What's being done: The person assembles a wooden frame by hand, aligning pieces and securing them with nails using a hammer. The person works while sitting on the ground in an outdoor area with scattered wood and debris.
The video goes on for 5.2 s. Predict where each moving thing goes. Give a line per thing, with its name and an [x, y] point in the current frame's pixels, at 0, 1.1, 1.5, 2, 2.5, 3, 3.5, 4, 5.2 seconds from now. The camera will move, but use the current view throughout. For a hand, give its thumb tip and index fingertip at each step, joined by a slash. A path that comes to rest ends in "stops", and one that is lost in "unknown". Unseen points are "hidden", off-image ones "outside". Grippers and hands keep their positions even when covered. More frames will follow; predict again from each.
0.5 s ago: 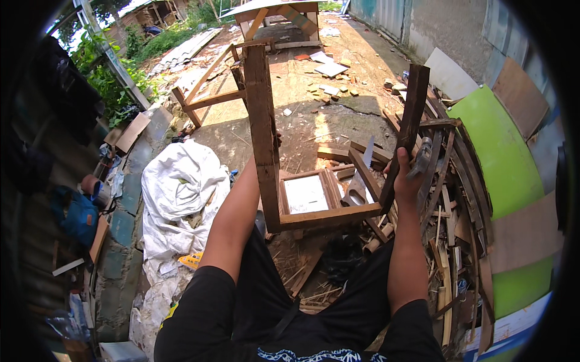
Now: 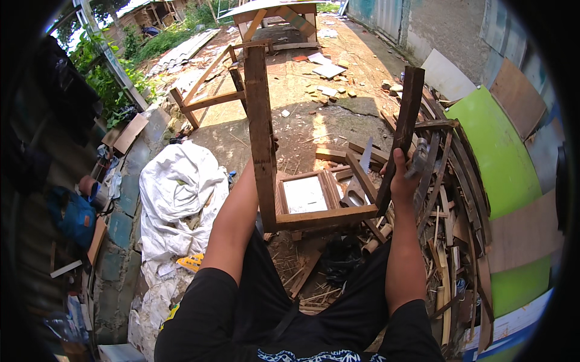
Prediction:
wooden frame with crossbar: [326, 217] [327, 218] [327, 217] [338, 209] [335, 203] [343, 191] [352, 182] stops
claw hammer: [416, 165] [419, 167] [419, 167] [426, 168] [418, 153] [427, 154] [415, 160] [414, 157] [407, 159]
left hand: [264, 118]/[270, 126] [266, 116]/[274, 128] [267, 116]/[276, 126] [259, 123]/[283, 129] [277, 161]/[294, 174] [275, 137]/[295, 149] [288, 144]/[305, 154] [294, 149]/[305, 154] [288, 155]/[303, 159]
right hand: [396, 149]/[395, 152] [397, 151]/[395, 155] [400, 152]/[395, 158] [408, 150]/[405, 157] [403, 139]/[399, 151] [416, 139]/[403, 146] [402, 151]/[404, 148] [397, 146]/[400, 145] [393, 148]/[393, 152]

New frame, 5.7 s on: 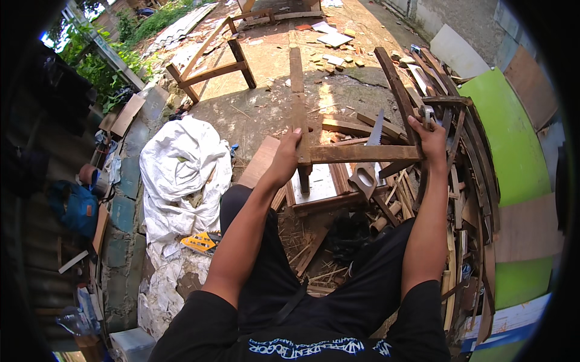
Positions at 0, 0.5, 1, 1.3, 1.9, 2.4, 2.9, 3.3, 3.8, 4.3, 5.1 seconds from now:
wooden frame with crossbar: [362, 154] [360, 153] [360, 153] [362, 153] [364, 150] [365, 147] [369, 128] [362, 145] [358, 143] [354, 147] [357, 141]
claw hammer: [428, 131] [425, 130] [424, 130] [429, 129] [435, 135] [447, 174] [451, 225] [433, 233] [427, 234] [430, 242] [428, 241]
left hand: [295, 129]/[311, 131] [295, 128]/[308, 133] [291, 126]/[305, 136] [296, 129]/[310, 135] [300, 128]/[313, 133] [305, 126]/[318, 135] [313, 120]/[326, 128] [300, 138]/[316, 150] [277, 143]/[310, 155] [276, 144]/[305, 163] [280, 153]/[309, 157]
right hand: [409, 118]/[413, 119] [407, 115]/[410, 116] [405, 116]/[408, 117] [412, 115]/[413, 116] [426, 121]/[431, 126] [448, 138]/[446, 147] [458, 190]/[453, 195] [442, 204]/[435, 210] [434, 206]/[429, 209] [435, 215]/[430, 223] [432, 215]/[427, 224]

